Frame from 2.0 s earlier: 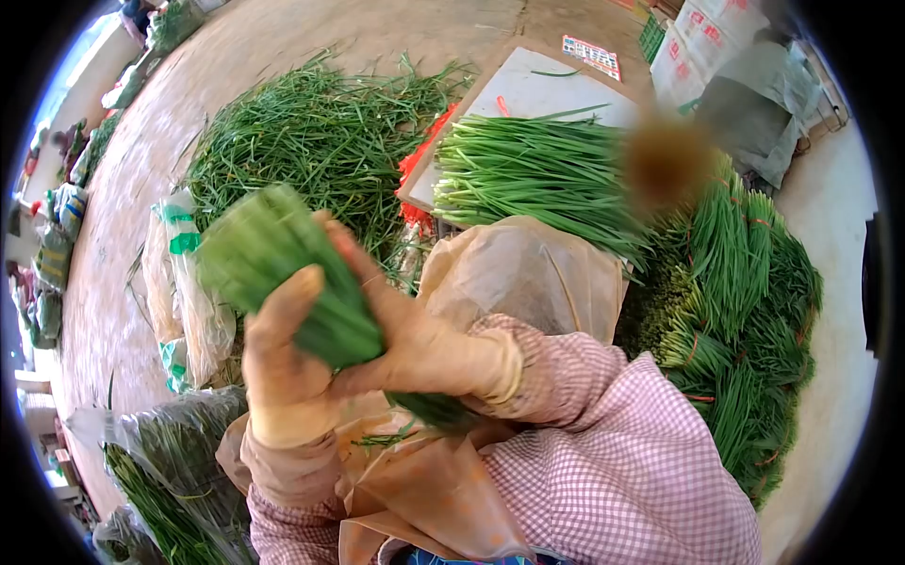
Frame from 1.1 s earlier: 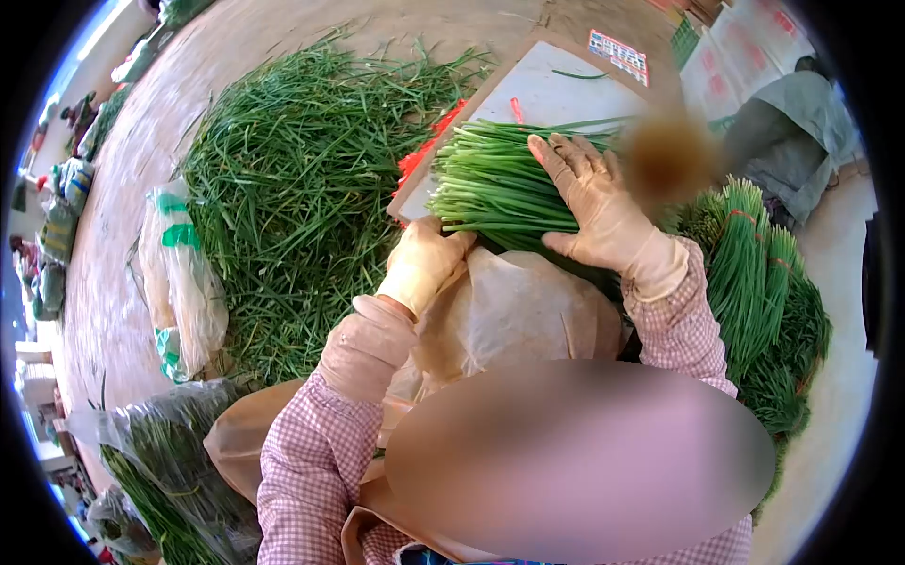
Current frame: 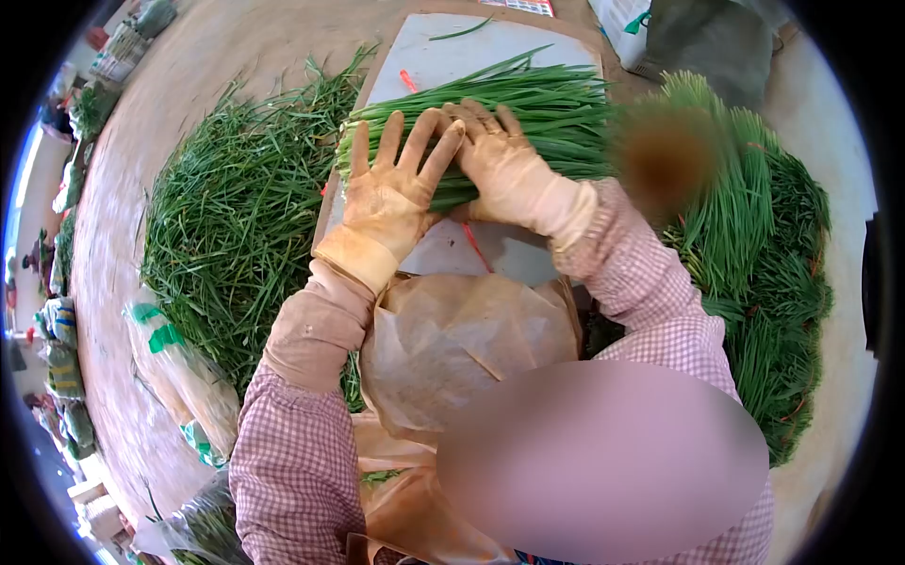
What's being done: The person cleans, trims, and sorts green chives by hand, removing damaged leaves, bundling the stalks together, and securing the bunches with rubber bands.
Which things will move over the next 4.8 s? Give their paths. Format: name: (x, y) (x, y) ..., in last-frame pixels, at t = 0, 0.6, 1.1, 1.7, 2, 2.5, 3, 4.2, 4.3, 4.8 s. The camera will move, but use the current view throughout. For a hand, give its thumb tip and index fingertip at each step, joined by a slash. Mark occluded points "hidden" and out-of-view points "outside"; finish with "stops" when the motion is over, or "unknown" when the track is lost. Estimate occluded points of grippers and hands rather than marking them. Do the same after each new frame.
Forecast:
bunch of green chives: (481, 130) (505, 138) (502, 120) (509, 132) stops
red plastic tie: (474, 244) (435, 257) (359, 192) (418, 237) (429, 244) (431, 179) (430, 195) (434, 203) stops
left hand: (439, 210)/(464, 126) (423, 206)/(448, 122) (439, 201)/(455, 154) (452, 198)/(455, 162) (447, 199)/(455, 165) (455, 164)/(454, 161) (452, 171)/(455, 164) (453, 171)/(456, 164) (452, 173)/(458, 164) (448, 176)/(458, 164)
right hand: (455, 203)/(444, 112) (451, 261)/(454, 251) (422, 204)/(427, 188) (619, 115)/(611, 116) (596, 101)/(590, 115) (583, 117)/(583, 123) (591, 100)/(587, 90) (616, 100)/(606, 97) (639, 84)/(631, 81) (584, 103)/(581, 96)

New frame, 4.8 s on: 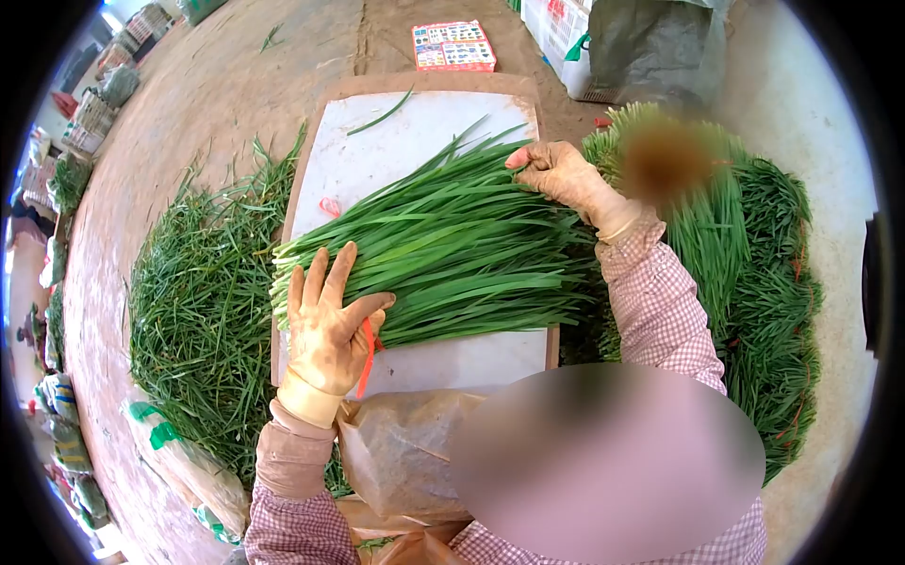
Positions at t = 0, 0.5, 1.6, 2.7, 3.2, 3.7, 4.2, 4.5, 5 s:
bunch of green chives: (427, 254) (425, 255) (430, 258) (437, 257) (436, 255) (429, 256) (396, 270) (382, 282) (349, 286)
red plastic tie: (369, 346) (369, 348) (400, 385) (402, 389) (399, 387) (401, 381) (419, 368) (421, 361) (412, 368)
left hand: (371, 316)/(380, 299) (370, 316)/(381, 299) (384, 346)/(390, 324) (382, 340)/(389, 321) (381, 337)/(387, 317) (383, 332)/(386, 313) (388, 335)/(391, 316) (390, 338)/(390, 317) (392, 353)/(391, 325)
right hand: (515, 183)/(512, 173) (510, 173)/(516, 167) (559, 152)/(549, 178) (589, 158)/(583, 157) (551, 209)/(550, 224) (546, 196)/(541, 200) (482, 168)/(478, 141) (375, 230)/(370, 217) (266, 224)/(291, 202)

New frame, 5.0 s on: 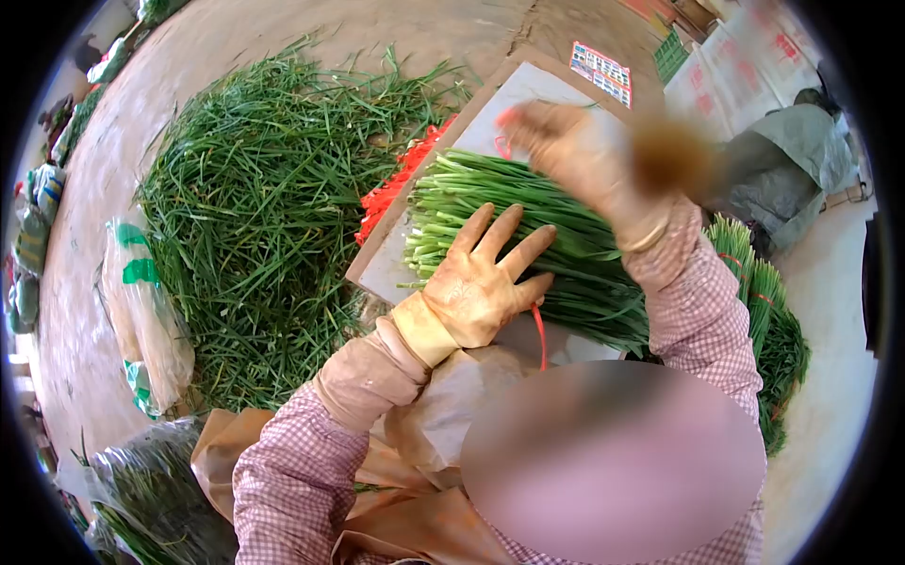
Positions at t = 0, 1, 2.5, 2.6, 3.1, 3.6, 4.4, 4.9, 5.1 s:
bunch of green chives: (526, 226) (496, 289) (532, 302) (530, 302) (531, 303) (539, 243) (554, 265) (581, 236) (626, 246)
red plastic tie: (540, 328) (444, 389) (488, 267) (485, 272) (504, 254) (506, 270) (513, 267) (511, 274) (497, 282)
left hand: (525, 306)/(545, 280) (448, 356)/(453, 330) (516, 233)/(503, 254) (516, 229)/(504, 251) (488, 324)/(507, 203) (508, 273)/(479, 185) (515, 326)/(507, 213) (527, 326)/(450, 196) (512, 336)/(470, 192)
right hand: (503, 123)/(510, 121) (500, 198)/(518, 191) (525, 218)/(511, 220) (522, 211)/(508, 216) (521, 191)/(525, 185) (531, 332)/(527, 340) (502, 308)/(497, 291) (480, 291)/(474, 272) (513, 288)/(508, 265)

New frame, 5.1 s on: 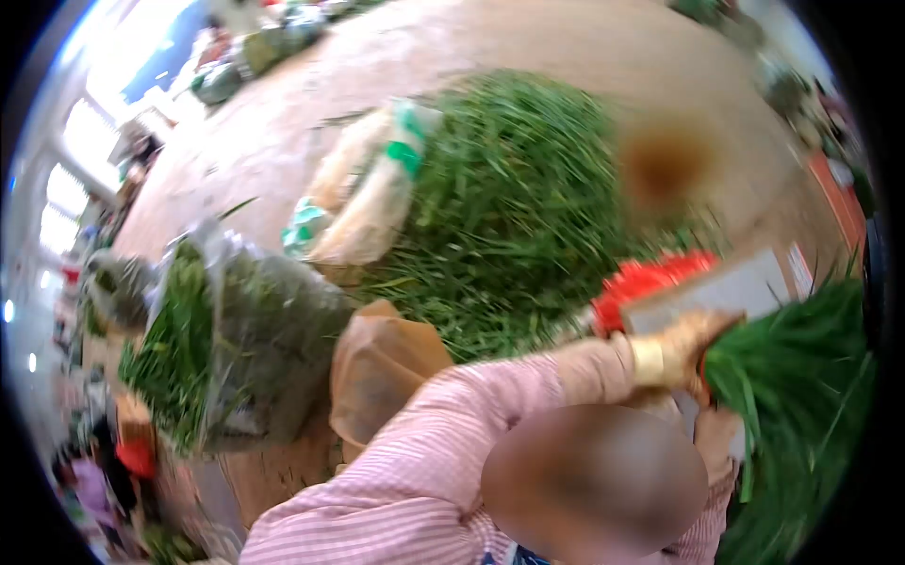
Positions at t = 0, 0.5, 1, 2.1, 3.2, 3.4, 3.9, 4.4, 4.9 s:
bunch of green chives: (785, 381) (733, 375) (724, 394) (726, 390) (740, 385) (746, 385) (745, 386) (754, 386) (764, 348)
red plastic tie: (704, 373) (721, 367) (713, 386) (704, 384) (701, 408) (732, 405) (720, 385) (764, 406) (721, 371)
left hand: (691, 410)/(737, 311) (691, 252)/(688, 235) (688, 269)/(688, 257) (723, 335)/(721, 322) (689, 403)/(745, 361) (686, 407)/(746, 366) (696, 379)/(739, 330) (711, 368)/(744, 322) (708, 360)/(725, 306)
right hand: (710, 382)/(715, 367) (691, 398)/(682, 400) (660, 427)/(659, 418) (664, 426)/(660, 421) (703, 439)/(709, 434) (724, 415)/(731, 414) (691, 433)/(677, 444) (761, 390)/(747, 391) (703, 466)/(702, 456)

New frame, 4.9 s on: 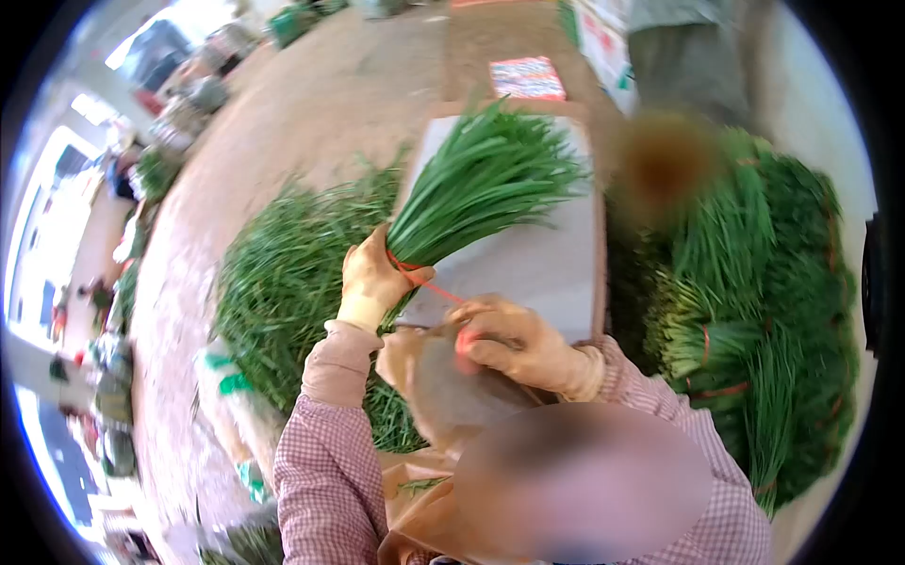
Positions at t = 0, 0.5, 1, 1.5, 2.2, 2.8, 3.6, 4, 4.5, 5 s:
bunch of green chives: (460, 195) (217, 480) (308, 556) (329, 548) outside outside outside outside (379, 547) (313, 548)
red plastic tie: (417, 278) (292, 560) outside outside outside outside outside outside outside outside
left hand: (429, 272)/(396, 232) (294, 542)/(253, 524) outside outside outside outside outside (296, 560)/(279, 551) outside (353, 524)/(329, 509)
right hand: (470, 348)/(466, 341) (341, 503)/(334, 497) outside (305, 550)/(298, 528) outside (282, 560)/(269, 559) (307, 527)/(304, 527) outside/(285, 561) (390, 520)/(348, 499) (377, 545)/(338, 515)

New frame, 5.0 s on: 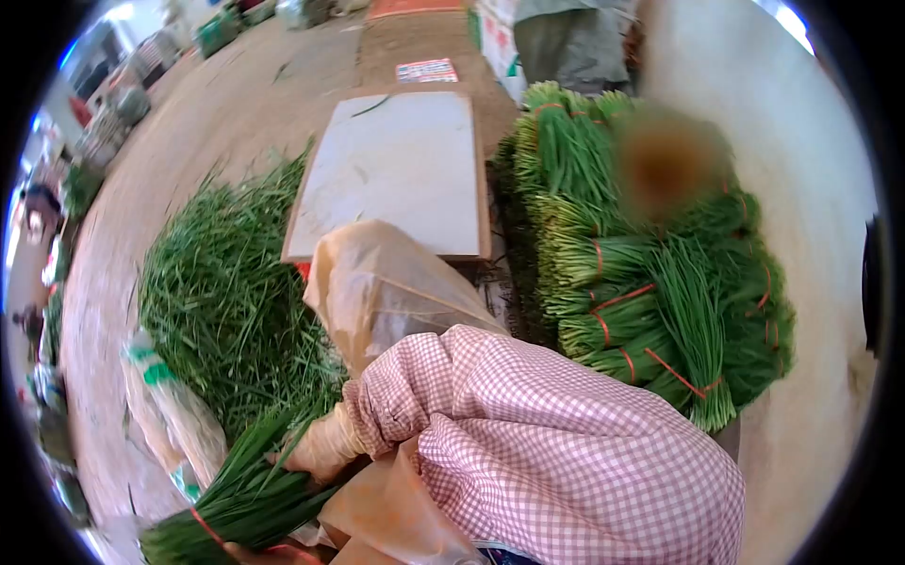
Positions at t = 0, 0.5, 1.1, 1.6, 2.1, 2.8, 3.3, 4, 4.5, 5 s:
bunch of green chives: (240, 501) (180, 312) (645, 203) (659, 322) (677, 325) (668, 314) hidden hidden hidden hidden
red plastic tie: (209, 530) (232, 331) (691, 214) (657, 340) (696, 322) (670, 321) hidden hidden hidden hidden
red plastic tie: hidden hidden hidden hidden hidden hidden hidden (265, 205) (346, 157) hidden
left hand: (276, 461)/(252, 452) (242, 357)/(193, 306) (220, 315)/(219, 272) (283, 367)/(281, 346) (280, 387)/(280, 368) (283, 398)/(274, 375) (265, 439)/(245, 408) (263, 459)/(237, 426) (264, 455)/(239, 426) outside
right hand: (306, 486)/(260, 456) (271, 421)/(232, 232) (701, 218)/(681, 204) (675, 346)/(683, 349) (695, 371)/(713, 321) (669, 352)/(695, 316) (317, 204)/(324, 197) (279, 210)/(286, 210) (316, 130)/(316, 119) (208, 295)/(197, 288)

